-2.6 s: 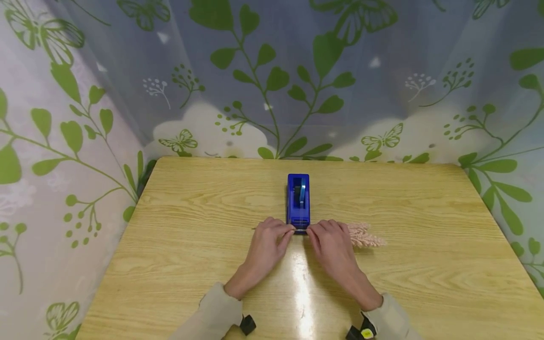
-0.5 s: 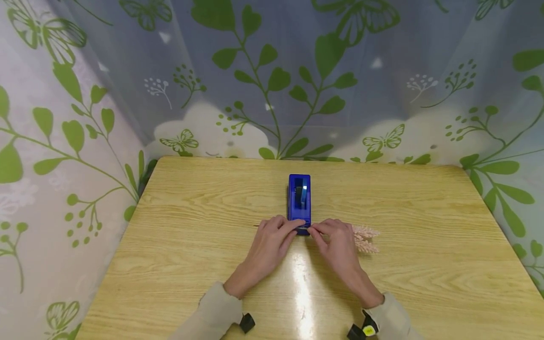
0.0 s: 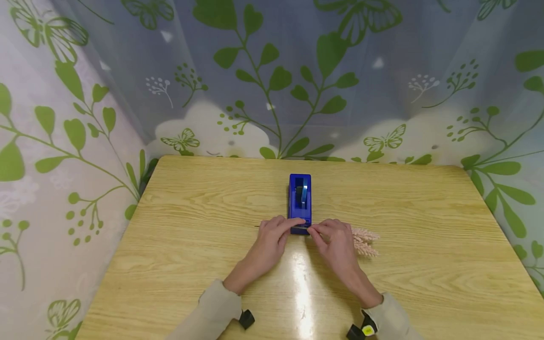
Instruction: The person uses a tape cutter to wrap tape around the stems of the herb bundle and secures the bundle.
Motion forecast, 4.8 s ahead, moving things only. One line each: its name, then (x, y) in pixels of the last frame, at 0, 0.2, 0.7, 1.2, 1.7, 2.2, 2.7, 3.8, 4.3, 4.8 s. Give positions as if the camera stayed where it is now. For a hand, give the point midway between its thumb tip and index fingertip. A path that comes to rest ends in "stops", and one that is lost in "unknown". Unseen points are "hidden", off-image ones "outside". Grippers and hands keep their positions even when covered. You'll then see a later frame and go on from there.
pink dried herb bundle: (362, 241) (362, 241) (362, 240) (360, 242) (366, 239) (367, 235) (370, 232) (367, 242) (371, 259) (367, 258)
left hand: (297, 224) (297, 224) (297, 223) (295, 223) (296, 228) (298, 229) (299, 229) (298, 235) (288, 250) (279, 257)
right hand: (307, 226) (307, 226) (307, 226) (306, 229) (309, 228) (310, 229) (312, 230) (313, 235) (310, 254) (307, 260)

